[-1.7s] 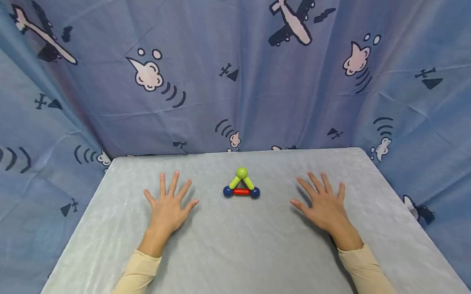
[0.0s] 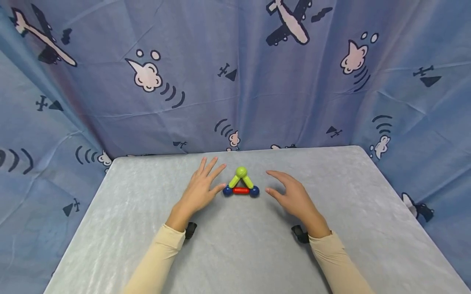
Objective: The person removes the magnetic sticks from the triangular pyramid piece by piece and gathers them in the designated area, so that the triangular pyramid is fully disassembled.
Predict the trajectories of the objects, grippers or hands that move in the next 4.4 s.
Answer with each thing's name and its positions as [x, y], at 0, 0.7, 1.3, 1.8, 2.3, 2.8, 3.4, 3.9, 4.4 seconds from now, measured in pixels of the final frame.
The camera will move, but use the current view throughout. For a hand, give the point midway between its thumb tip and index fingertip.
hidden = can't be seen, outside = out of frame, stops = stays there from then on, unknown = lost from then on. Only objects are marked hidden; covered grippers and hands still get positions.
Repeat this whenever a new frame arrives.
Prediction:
lime green magnetic ball: [241, 172] [241, 173] [242, 188] [241, 188] [241, 188] [241, 187] [245, 183] stops
lime green magnetic stick: [248, 182] [247, 182] [249, 199] [248, 196] hidden hidden [246, 202] stops
lime green magnetic stick: [234, 181] [235, 184] [234, 199] stops
red and blue magnetic triangle: [241, 188] [241, 188] [242, 202] [241, 203] stops
left hand: [234, 175] [252, 173] [250, 187] [247, 190] [245, 190] [245, 191] [246, 193] stops
right hand: [274, 181] [258, 182] [249, 185] [245, 188] [245, 187] [244, 187] [249, 182] stops

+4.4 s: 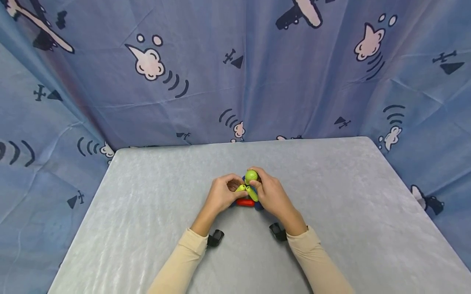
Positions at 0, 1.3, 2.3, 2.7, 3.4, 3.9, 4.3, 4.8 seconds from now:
lime green magnetic ball: [252, 176] [272, 168] [281, 166] stops
left hand: [254, 188] [252, 191] [243, 199] stops
right hand: [257, 174] [277, 168] [287, 166] [287, 167] [285, 170] [269, 189] [257, 194] [260, 195]

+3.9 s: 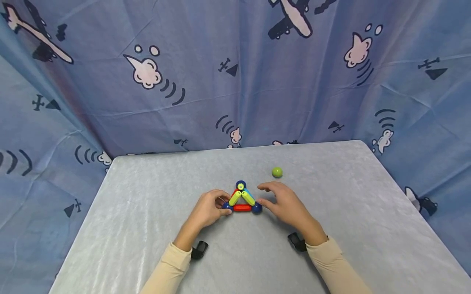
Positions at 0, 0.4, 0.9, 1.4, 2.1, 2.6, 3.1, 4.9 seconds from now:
lime green magnetic stick: [248, 198] [248, 199] [250, 197] [254, 195] [260, 188] [269, 187] [285, 181] [291, 184]
right hand: [265, 194] [254, 199] [257, 199] [261, 195] [267, 190] [276, 188] [292, 182] [299, 184]

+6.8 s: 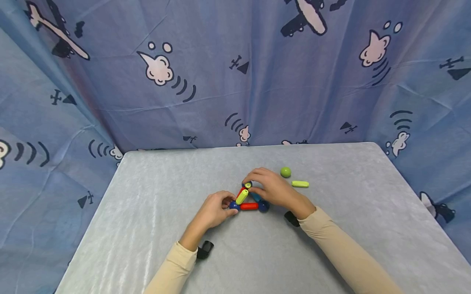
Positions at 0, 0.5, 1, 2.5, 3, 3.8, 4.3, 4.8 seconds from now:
lime green magnetic stick: [248, 185] [253, 185] [255, 186] [262, 181] [266, 181] [287, 182] [302, 185] [302, 190]
right hand: [254, 188] [261, 188] [262, 188] [271, 181] [277, 182] [297, 184] [313, 187] [313, 192]

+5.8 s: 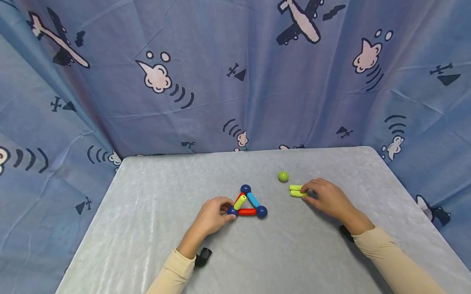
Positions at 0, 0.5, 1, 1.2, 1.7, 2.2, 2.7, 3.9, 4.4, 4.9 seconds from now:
lime green magnetic stick: [240, 202] [240, 202] [240, 202] [240, 202] [240, 202] [239, 203] [242, 206] [246, 208] [246, 208] [260, 207]
right hand: [309, 196] [309, 195] [308, 195] [303, 194] [262, 197] [248, 202] [251, 205] [255, 210] [255, 210] [269, 210]

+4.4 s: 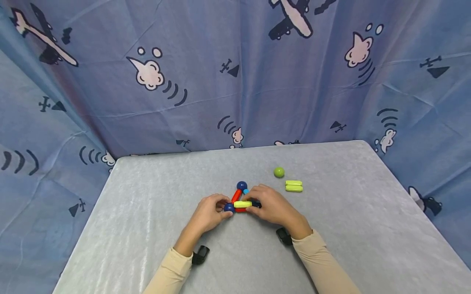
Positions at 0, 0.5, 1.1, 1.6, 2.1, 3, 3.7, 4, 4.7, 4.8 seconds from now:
lime green magnetic stick: [243, 204] [256, 203] [266, 202] [270, 201] [278, 197] [295, 193] stops
right hand: [252, 206] [266, 205] [276, 204] [279, 202] [287, 198] [305, 193] stops

